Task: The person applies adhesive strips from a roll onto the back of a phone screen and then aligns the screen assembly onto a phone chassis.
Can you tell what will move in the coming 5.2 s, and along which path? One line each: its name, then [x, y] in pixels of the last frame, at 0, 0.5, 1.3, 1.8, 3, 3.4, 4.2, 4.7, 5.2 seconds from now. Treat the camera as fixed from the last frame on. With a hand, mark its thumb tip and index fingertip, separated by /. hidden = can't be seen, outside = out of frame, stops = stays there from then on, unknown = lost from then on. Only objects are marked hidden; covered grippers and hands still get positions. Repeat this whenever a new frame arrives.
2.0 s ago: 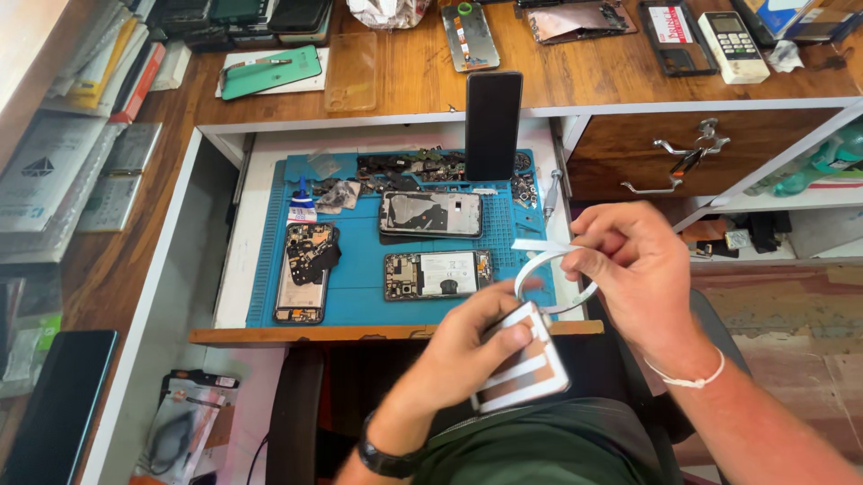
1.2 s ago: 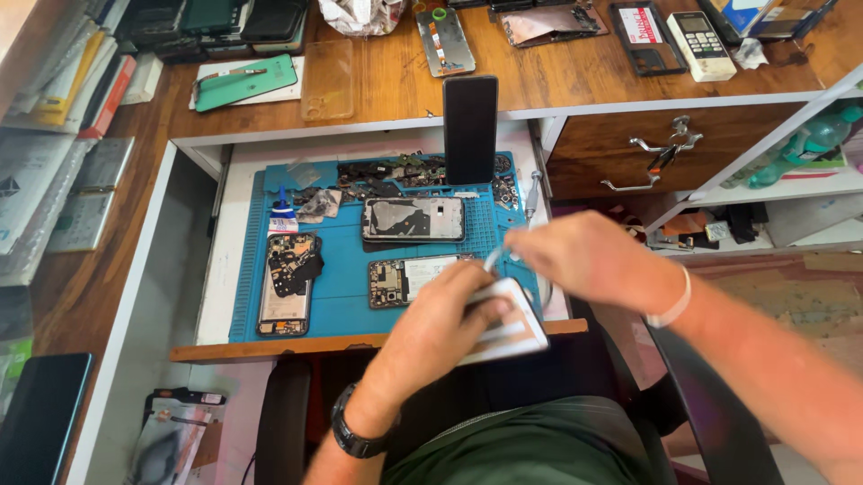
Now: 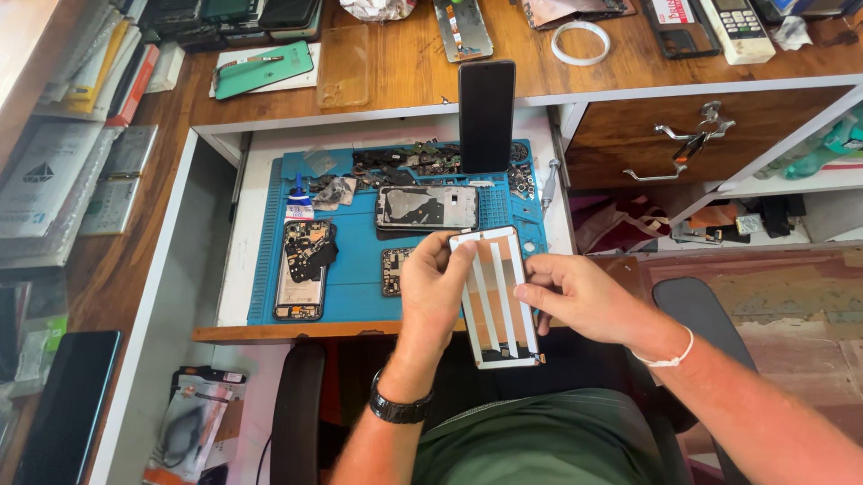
phone screen panel: [495, 298] [517, 261] [461, 273] stops
left hand: [469, 245]/[473, 239] [515, 314]/[504, 281] [406, 243]/[476, 226] [419, 243]/[470, 235] [418, 242]/[470, 233] [421, 239]/[471, 234] [423, 243]/[473, 235] [421, 242]/[472, 234] [429, 243]/[477, 234]
right hand: [519, 291]/[525, 300] [541, 252]/[529, 253] [492, 340]/[479, 320] [487, 316]/[483, 305] [487, 310]/[487, 299] [483, 312]/[485, 300] [486, 313]/[486, 301] [487, 312]/[487, 301] [494, 317]/[495, 304]

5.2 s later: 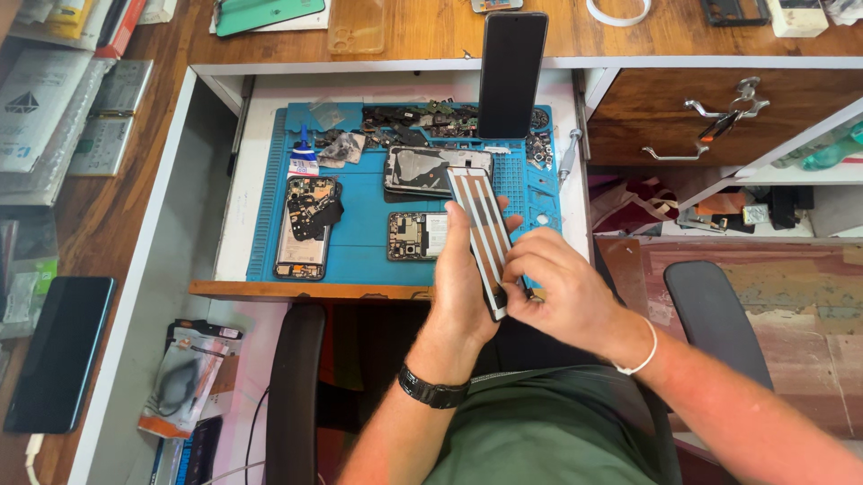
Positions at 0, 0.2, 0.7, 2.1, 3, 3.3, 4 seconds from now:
phone screen panel: [480, 241] [493, 245] [497, 243] [486, 238] [485, 237] [487, 240] [505, 249]
left hand: [446, 207]/[497, 201] [453, 205]/[513, 206] [447, 201]/[516, 196] [442, 203]/[496, 193] [437, 203]/[499, 196] [440, 203]/[502, 195] [456, 206]/[525, 199]
right hand: [510, 289]/[513, 276] [555, 243]/[563, 235] [589, 269]/[570, 260] [524, 290]/[520, 275] [526, 289]/[523, 277] [526, 291]/[526, 279] [619, 208]/[629, 205]

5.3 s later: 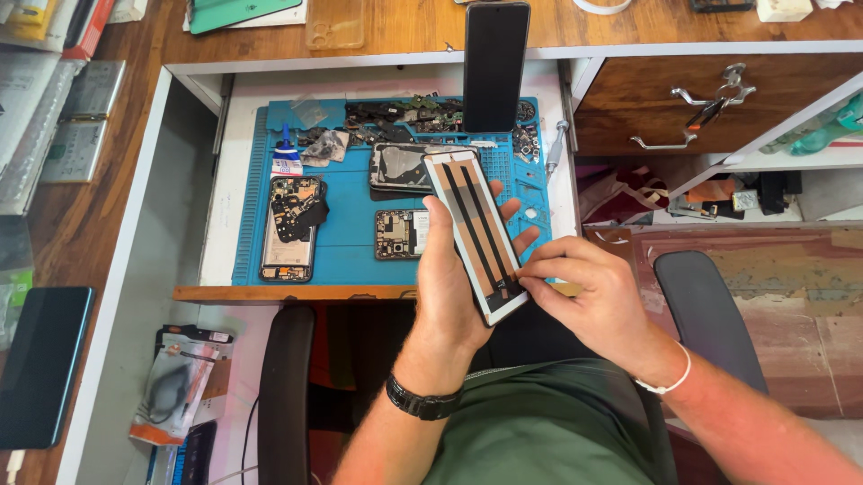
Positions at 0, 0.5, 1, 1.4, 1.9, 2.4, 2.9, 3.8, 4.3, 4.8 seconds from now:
phone screen panel: [476, 236] [477, 235] [476, 234] [475, 234] [501, 249] [526, 265] [539, 274] [540, 281] stops
left hand: [420, 202]/[494, 185] [422, 201]/[494, 184] [424, 197]/[490, 182] [425, 199]/[491, 184] [456, 202]/[535, 212] [481, 216]/[553, 213] [511, 236]/[551, 196] [514, 242]/[548, 201] [514, 242]/[549, 205] [516, 243]/[553, 206]
right hand: [531, 284]/[528, 272] [531, 283]/[526, 270] [530, 277]/[527, 263] [531, 277]/[532, 263] [646, 177]/[659, 175] [570, 203]/[561, 182] [565, 195]/[568, 178] [562, 200]/[562, 184] stops

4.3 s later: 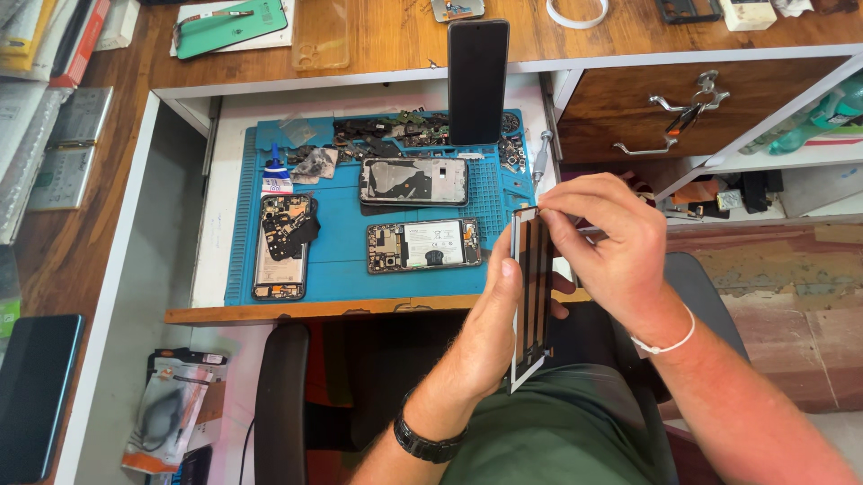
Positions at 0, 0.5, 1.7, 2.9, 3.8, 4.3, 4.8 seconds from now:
left hand: [501, 257]/[535, 218] [504, 258]/[538, 219] [509, 259]/[545, 226] [511, 261]/[545, 225] [514, 263]/[547, 226] [519, 269]/[543, 227] [466, 241]/[553, 244]
right hand: [549, 211]/[548, 199] [550, 212]/[547, 199] [552, 219]/[551, 205] [554, 221]/[556, 209] [558, 220]/[559, 211] [562, 224]/[567, 216] [677, 175]/[684, 150]

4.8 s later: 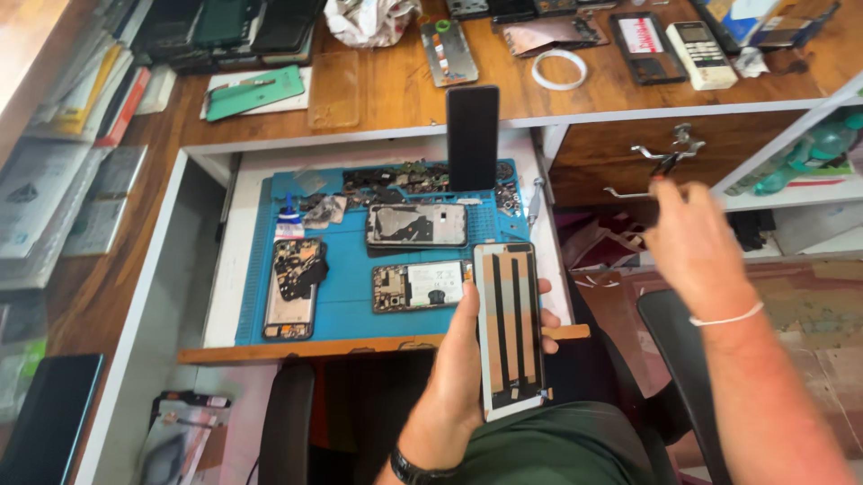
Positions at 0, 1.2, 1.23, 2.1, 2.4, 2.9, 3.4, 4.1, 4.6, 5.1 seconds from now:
phone screen panel: [510, 329] [525, 341] [522, 341] [532, 342] [535, 343] [538, 333] [537, 332] [540, 320] [486, 300] [474, 295]
left hand: [463, 279]/[543, 281] [497, 311]/[526, 267] [496, 310]/[526, 268] [512, 314]/[535, 271] [512, 313]/[535, 270] [523, 320]/[541, 271] [522, 316]/[537, 265] [525, 310]/[540, 261] [427, 259]/[512, 251] [417, 254]/[497, 249]
right hand: [655, 216]/[659, 193] [530, 290]/[522, 275] [531, 291]/[523, 277] [534, 273]/[542, 266] [536, 271]/[543, 264] [542, 271]/[554, 265] [542, 276]/[549, 268] [556, 268]/[568, 262] [642, 245]/[639, 242] [501, 388]/[481, 369]

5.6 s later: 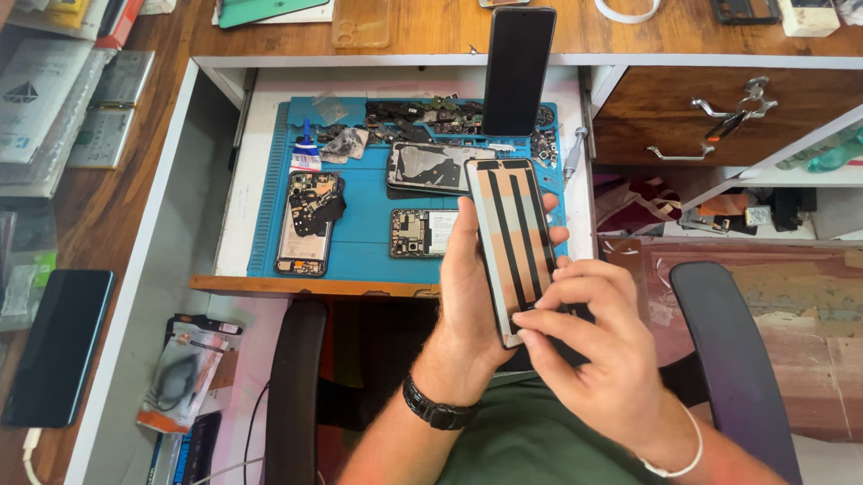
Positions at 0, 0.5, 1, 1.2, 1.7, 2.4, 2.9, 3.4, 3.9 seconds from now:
phone screen panel: [512, 248] [509, 243] [510, 243] [508, 243] [507, 240] [507, 241] [512, 238] [534, 262] [490, 229]
left hand: [454, 200]/[546, 200] [449, 196]/[542, 195] [450, 198]/[538, 191] [451, 200]/[537, 190] [447, 202]/[536, 190] [450, 203]/[532, 192] [463, 207]/[539, 201] [485, 207]/[577, 216] [413, 201]/[523, 168]
right hand: [526, 334]/[523, 319] [516, 333]/[517, 319] [518, 334]/[518, 319] [517, 333]/[519, 318] [519, 332]/[520, 314] [519, 331]/[522, 317] [528, 322]/[533, 310] [743, 209]/[745, 195] [578, 319]/[568, 301]

